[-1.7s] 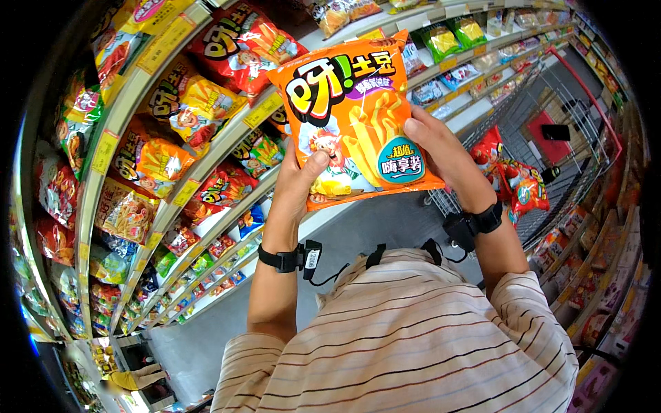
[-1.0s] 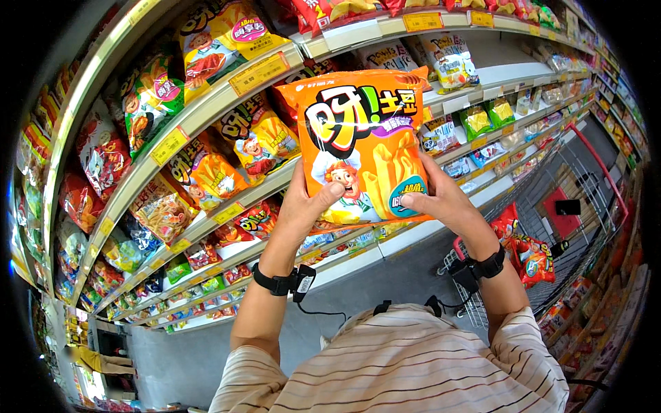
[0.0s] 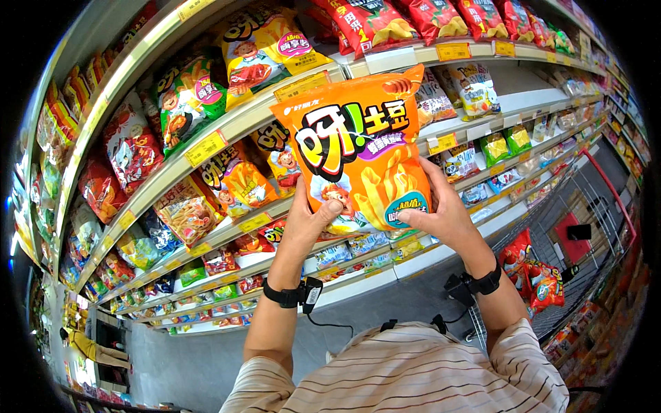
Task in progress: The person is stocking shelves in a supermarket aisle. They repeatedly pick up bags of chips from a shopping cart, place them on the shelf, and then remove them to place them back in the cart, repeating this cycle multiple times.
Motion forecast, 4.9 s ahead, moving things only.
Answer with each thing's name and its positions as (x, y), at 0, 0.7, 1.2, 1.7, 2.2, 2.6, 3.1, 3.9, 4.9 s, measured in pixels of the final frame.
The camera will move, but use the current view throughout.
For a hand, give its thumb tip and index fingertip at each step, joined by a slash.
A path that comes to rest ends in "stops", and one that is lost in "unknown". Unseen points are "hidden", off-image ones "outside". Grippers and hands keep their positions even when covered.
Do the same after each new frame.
orange potato snack bag: (359, 155) (354, 151) (345, 123) (277, 70) (177, 27) (140, 84) (206, 15) outside outside
left hand: (342, 199)/(322, 168) (335, 197)/(318, 169) (327, 181)/(301, 145) (229, 131)/(253, 103) (130, 68)/(159, 48) (103, 119)/(115, 94) (108, 48)/(132, 27) outside outside
right hand: (399, 215)/(413, 160) (396, 214)/(412, 154) (397, 200)/(413, 129) (362, 175)/(367, 63) (234, 61)/(241, 8) (142, 123)/(176, 63) (258, 28)/(275, 10) outside outside

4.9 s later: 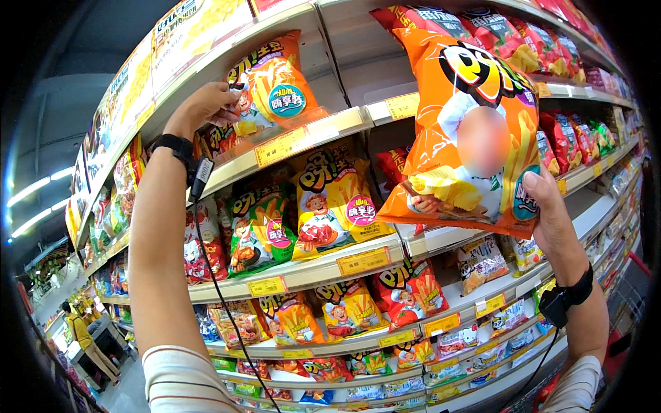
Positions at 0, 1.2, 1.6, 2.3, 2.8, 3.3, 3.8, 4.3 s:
orange potato snack bag: (470, 134) (474, 141) (472, 144) (461, 99) (327, 35) (276, 108) (282, 79) (288, 82)
orange potato snack bag: (268, 91) (296, 88) (296, 89) (304, 91) (304, 91) hidden hidden hidden
left hand: (239, 91)/(234, 101) (268, 90)/(270, 93) (277, 91)/(275, 95) (275, 66)/(272, 74) (229, 53)/(244, 46) (216, 97)/(233, 112) (239, 69)/(252, 88) (256, 75)/(261, 89)
right hand: (531, 174)/(508, 145) (529, 180)/(511, 149) (530, 185)/(509, 151) (525, 141)/(503, 107) (369, 43)/(385, 9) (284, 76)/(297, 101) (283, 53)/(301, 70) (296, 67)/(313, 77)

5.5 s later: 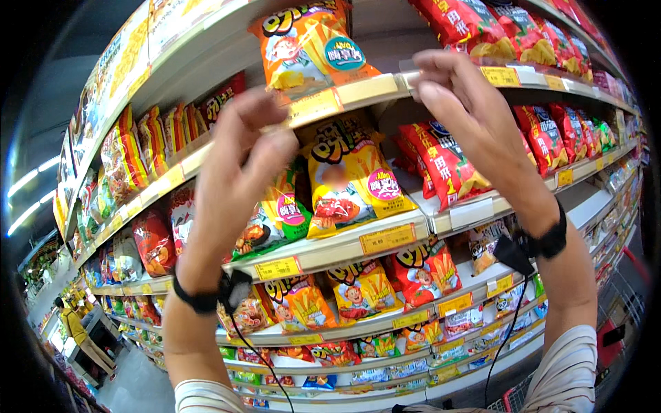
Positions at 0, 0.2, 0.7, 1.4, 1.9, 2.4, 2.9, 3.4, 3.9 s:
red tomato potato snack bag: hidden hidden (568, 404) (568, 404) (568, 404) outside outside outside outside
wire shopping cart with red handle: (609, 336) (609, 336) (609, 336) (565, 406) outside stops
left hand: (290, 139)/(278, 101) (386, 314)/(384, 270) (438, 389)/(444, 379) outside outside outside outside (444, 403)/(447, 408) (410, 404)/(427, 390)
right hand: (427, 91)/(422, 69) (473, 214)/(465, 184) (521, 394)/(537, 389) outside outside outside outside outside outside

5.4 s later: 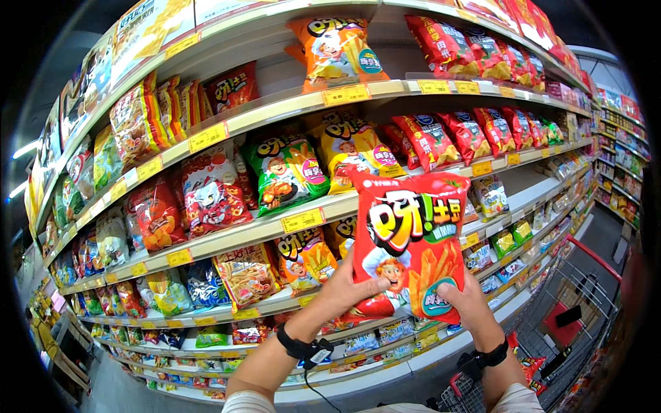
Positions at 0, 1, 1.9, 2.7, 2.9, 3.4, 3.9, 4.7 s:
red tomato potato snack bag: (410, 248) (237, 197) (200, 103) (251, 74) (252, 79) (252, 80) (238, 80) (267, 73)
left hand: (389, 281)/(375, 241) (217, 231)/(214, 203) (162, 103)/(174, 105) (231, 71)/(235, 76) (233, 78)/(236, 85) (234, 82)/(223, 90) (219, 80)/(213, 84) (247, 74)/(242, 80)
right hand: (439, 286)/(436, 260) (283, 240)/(284, 208) (271, 167)/(280, 151) (342, 127)/(336, 119) (338, 132)/(330, 123) (353, 147)/(346, 139) unknown

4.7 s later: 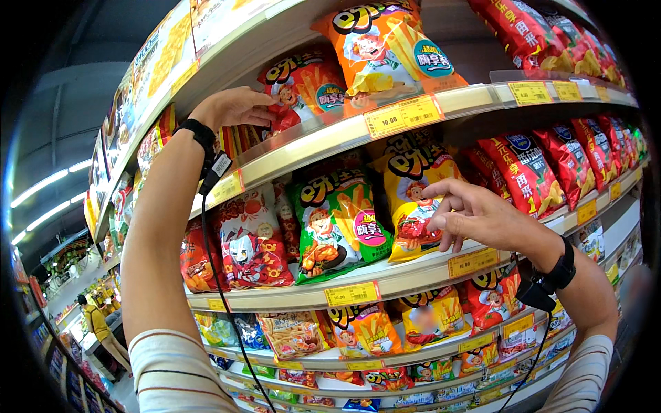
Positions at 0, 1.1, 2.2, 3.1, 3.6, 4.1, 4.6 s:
red tomato potato snack bag: hidden hidden outside outside outside hidden (563, 373)
left hand: (275, 96)/(277, 103) (268, 238)/(313, 189) outside outside outside outside outside/(535, 392)
right hand: (438, 219)/(426, 200) (454, 330)/(446, 314) outside outside outside unknown

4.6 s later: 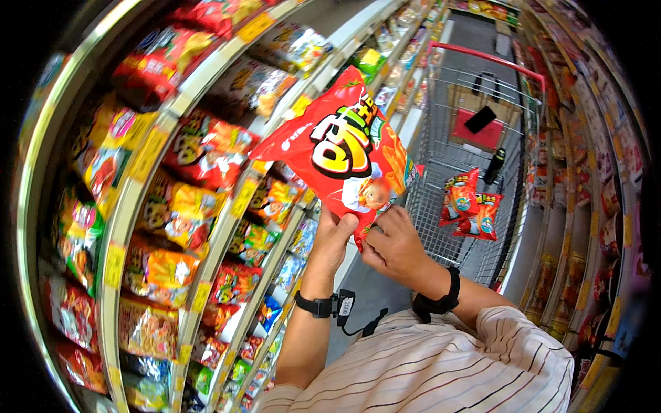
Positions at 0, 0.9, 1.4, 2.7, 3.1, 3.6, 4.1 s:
red tomato potato snack bag: (343, 150) (269, 231) (236, 274) hidden hidden hidden hidden
left hand: (350, 214)/(343, 184) (256, 284)/(261, 248) (156, 285)/(172, 261) (75, 386)/(62, 355) unknown
right hand: (367, 245)/(371, 238) (322, 264)/(307, 205) (297, 291)/(276, 236) unknown

